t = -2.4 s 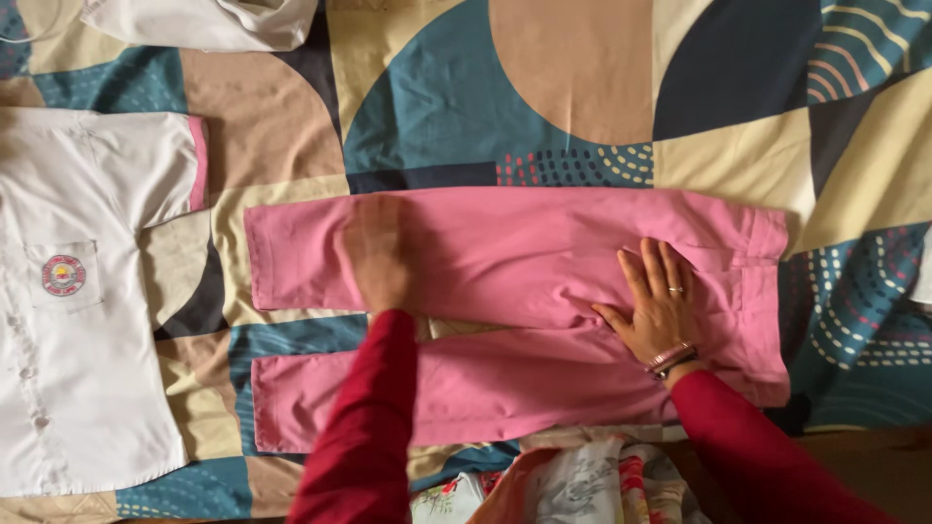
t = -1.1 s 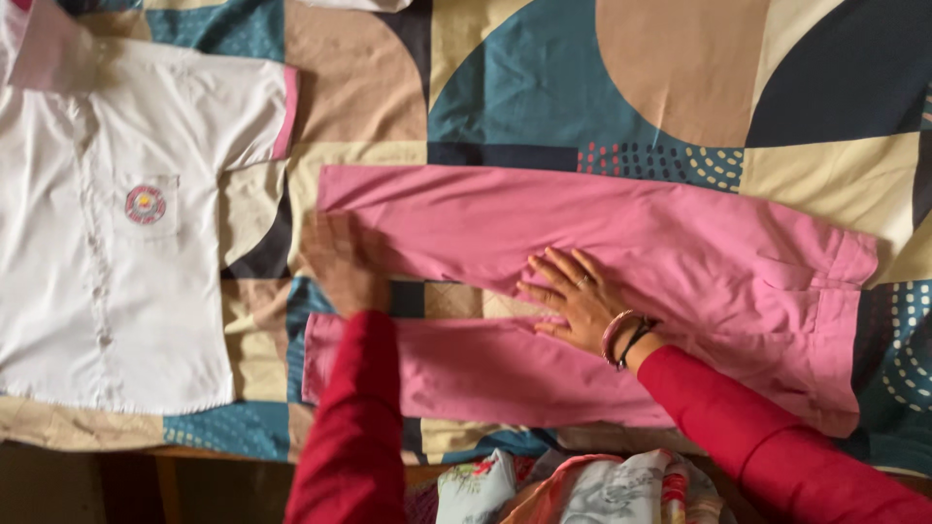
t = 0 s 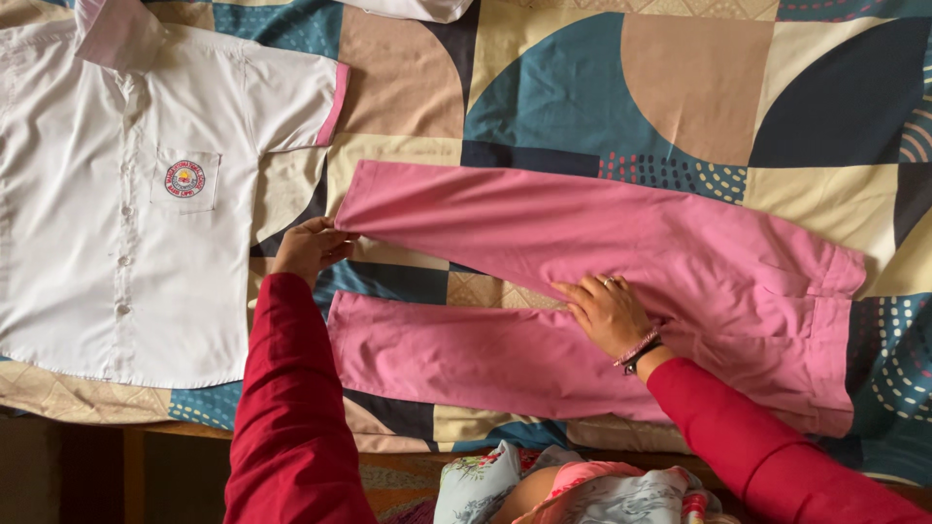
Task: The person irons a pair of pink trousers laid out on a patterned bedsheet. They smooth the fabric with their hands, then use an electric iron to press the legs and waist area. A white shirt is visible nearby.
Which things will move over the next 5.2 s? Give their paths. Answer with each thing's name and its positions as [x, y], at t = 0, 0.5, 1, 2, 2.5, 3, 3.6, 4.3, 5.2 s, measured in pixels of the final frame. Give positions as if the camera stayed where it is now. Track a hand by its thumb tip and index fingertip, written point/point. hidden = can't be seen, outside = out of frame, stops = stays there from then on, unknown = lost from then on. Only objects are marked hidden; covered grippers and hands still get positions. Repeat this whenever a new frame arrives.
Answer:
left hand: [343, 230]/[346, 228] [329, 216]/[326, 222] [367, 184]/[348, 162] [325, 207]/[325, 222] [345, 210]/[345, 221] [409, 215]/[394, 199] [355, 158]/[356, 143] [481, 214]/[462, 168] [410, 223]/[369, 206]
right hand: [573, 309]/[557, 283] [571, 308]/[553, 292] [571, 306]/[554, 291] [568, 307]/[555, 287] [569, 307]/[555, 287] [565, 290]/[562, 283] [555, 293]/[548, 277] [532, 255]/[523, 211] [488, 204]/[463, 195]

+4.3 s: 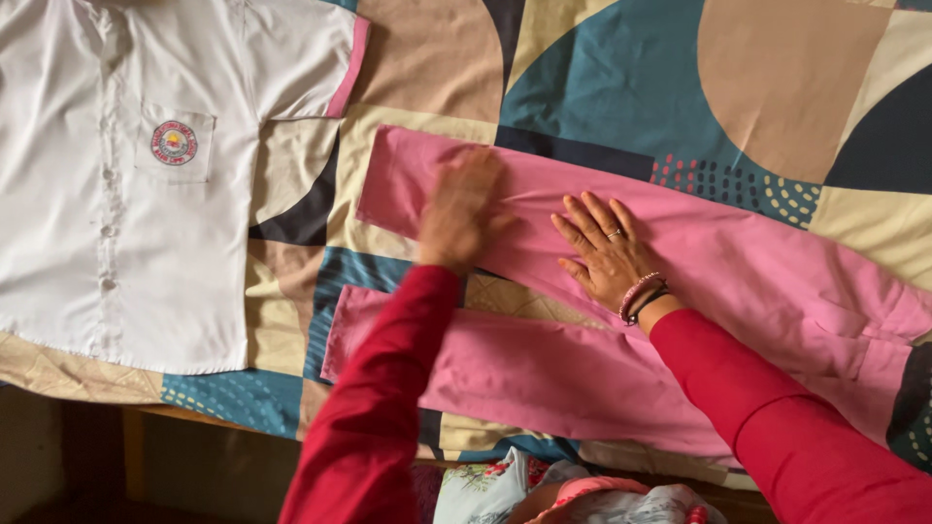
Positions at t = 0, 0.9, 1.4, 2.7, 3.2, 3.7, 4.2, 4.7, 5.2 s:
pink trousers: [641, 298] [641, 298] [641, 298] [641, 298] [641, 298] [641, 298] [641, 298] [621, 306] [625, 307]
left hand: [510, 214]/[493, 160] [430, 219]/[385, 198] [403, 209]/[351, 196] [430, 144]/[404, 97] stops
right hand: [562, 264]/[558, 214] [520, 206]/[493, 194] [449, 191]/[424, 142] [476, 157]/[469, 101] [490, 282]/[487, 240] [491, 257]/[494, 245] [507, 178]/[487, 162] [502, 159]/[517, 147] [466, 235]/[456, 178]

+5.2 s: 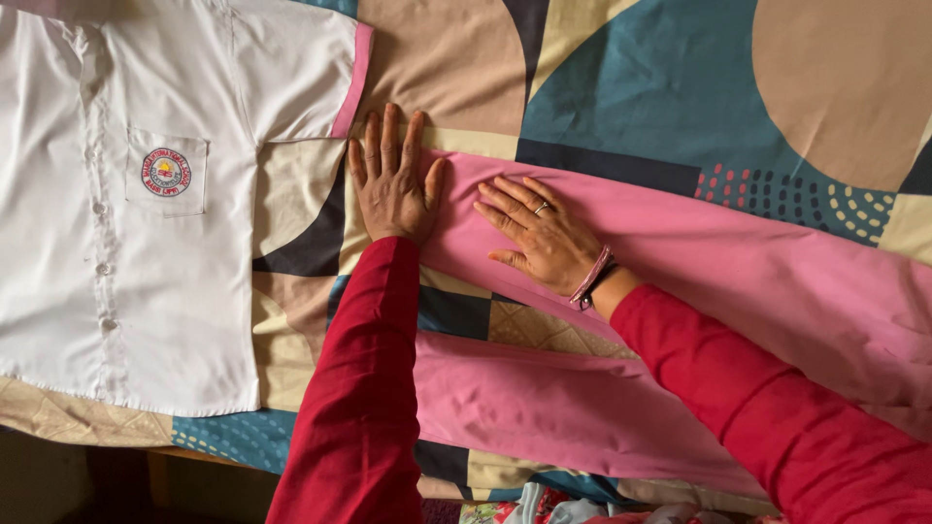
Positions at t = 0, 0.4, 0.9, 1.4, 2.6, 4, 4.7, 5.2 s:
pink trousers: [663, 329] [663, 329] [663, 329] [663, 329] [663, 329] [673, 353] [649, 312] [649, 312]
left hand: [442, 160]/[416, 111] [441, 157]/[416, 109] [438, 158]/[413, 107] [480, 181]/[466, 138] [645, 265]/[643, 212] outside/[782, 503] [743, 523]/[757, 497] [713, 440]/[699, 383]
right hand: [490, 261]/[478, 199] [506, 244]/[487, 200] [610, 270]/[601, 199] [630, 304]/[660, 238] [728, 315]/[756, 258] outside [791, 472]/[807, 429] [710, 448]/[730, 397]

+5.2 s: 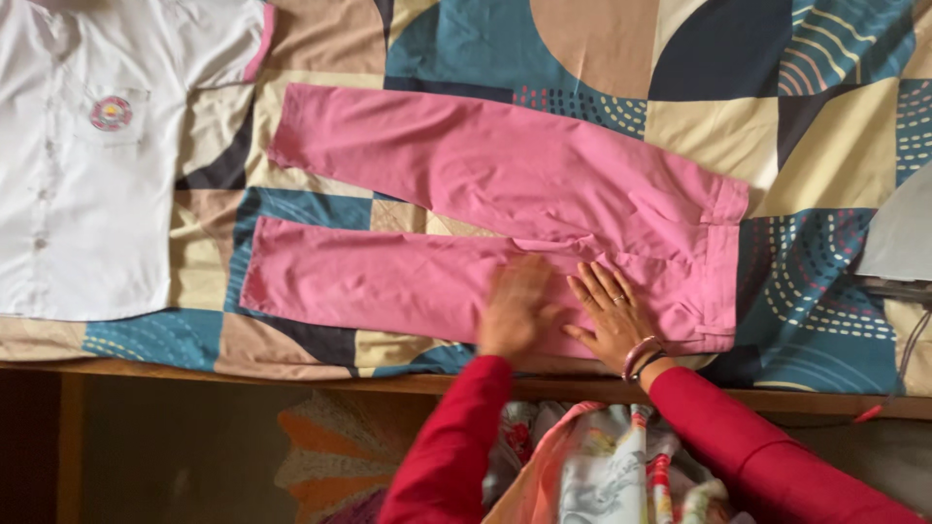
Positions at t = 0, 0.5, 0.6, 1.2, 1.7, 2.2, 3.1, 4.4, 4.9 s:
left hand: [562, 308]/[546, 263] [464, 277]/[448, 247] [541, 301]/[540, 265] [478, 269]/[467, 231] [397, 280]/[358, 248] [475, 314]/[463, 278] [342, 259]/[329, 217] [371, 309]/[375, 266] [279, 243]/[249, 209]
right hand: [569, 327]/[575, 277] [555, 329]/[557, 274] [553, 317]/[542, 274] [544, 323]/[533, 279] [539, 334]/[526, 286] [485, 317]/[462, 282] [411, 310]/[394, 267] [341, 306]/[345, 249] [341, 284]/[335, 228]

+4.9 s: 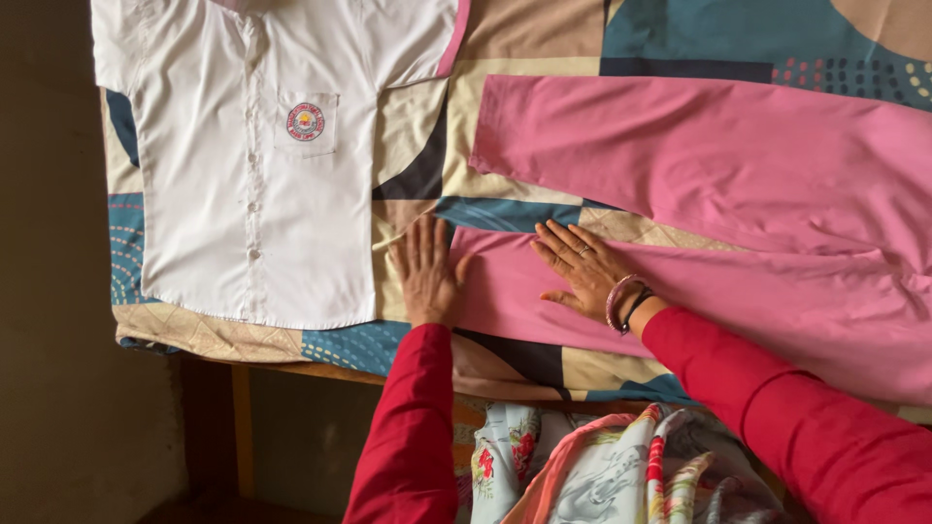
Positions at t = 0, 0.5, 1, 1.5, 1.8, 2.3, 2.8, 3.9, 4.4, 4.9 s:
left hand: [471, 251]/[439, 215] [505, 282]/[502, 252] [614, 303]/[605, 257] [505, 272]/[460, 235] [509, 275]/[475, 240] [495, 271]/[460, 232] [696, 329]/[686, 279] [788, 328]/[796, 279] [808, 341]/[822, 294] [764, 302]/[754, 245]
right hand: [541, 297]/[534, 236] [495, 372]/[490, 353] [638, 312]/[614, 283] [619, 305]/[608, 264] [592, 322]/[583, 277] [571, 331]/[553, 282] [761, 339]/[776, 289] [883, 342]/[910, 289] [875, 353]/[913, 299] [844, 339]/[857, 280]

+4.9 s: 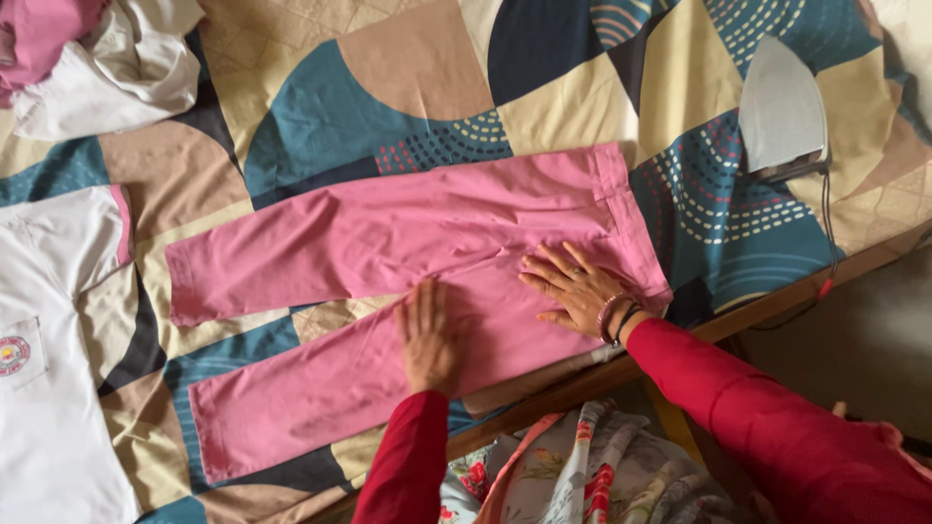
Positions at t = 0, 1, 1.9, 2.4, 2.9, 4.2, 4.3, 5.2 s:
electric iron: [783, 112] [783, 112] [783, 112] [783, 112] [783, 112] [777, 124] [783, 123] [742, 124]
left hand: [470, 318]/[437, 280] [411, 339]/[376, 315] [413, 367]/[376, 342] [297, 391]/[249, 370] [327, 430]/[300, 421] [518, 384]/[504, 371] [518, 384]/[506, 371] [520, 371]/[507, 361]
right hand: [542, 317]/[523, 271] [508, 329]/[495, 276] [447, 379]/[425, 336] [454, 373]/[425, 344] [621, 320]/[621, 298] [807, 128]/[811, 127] [809, 130]/[817, 130] [769, 137]/[781, 145]

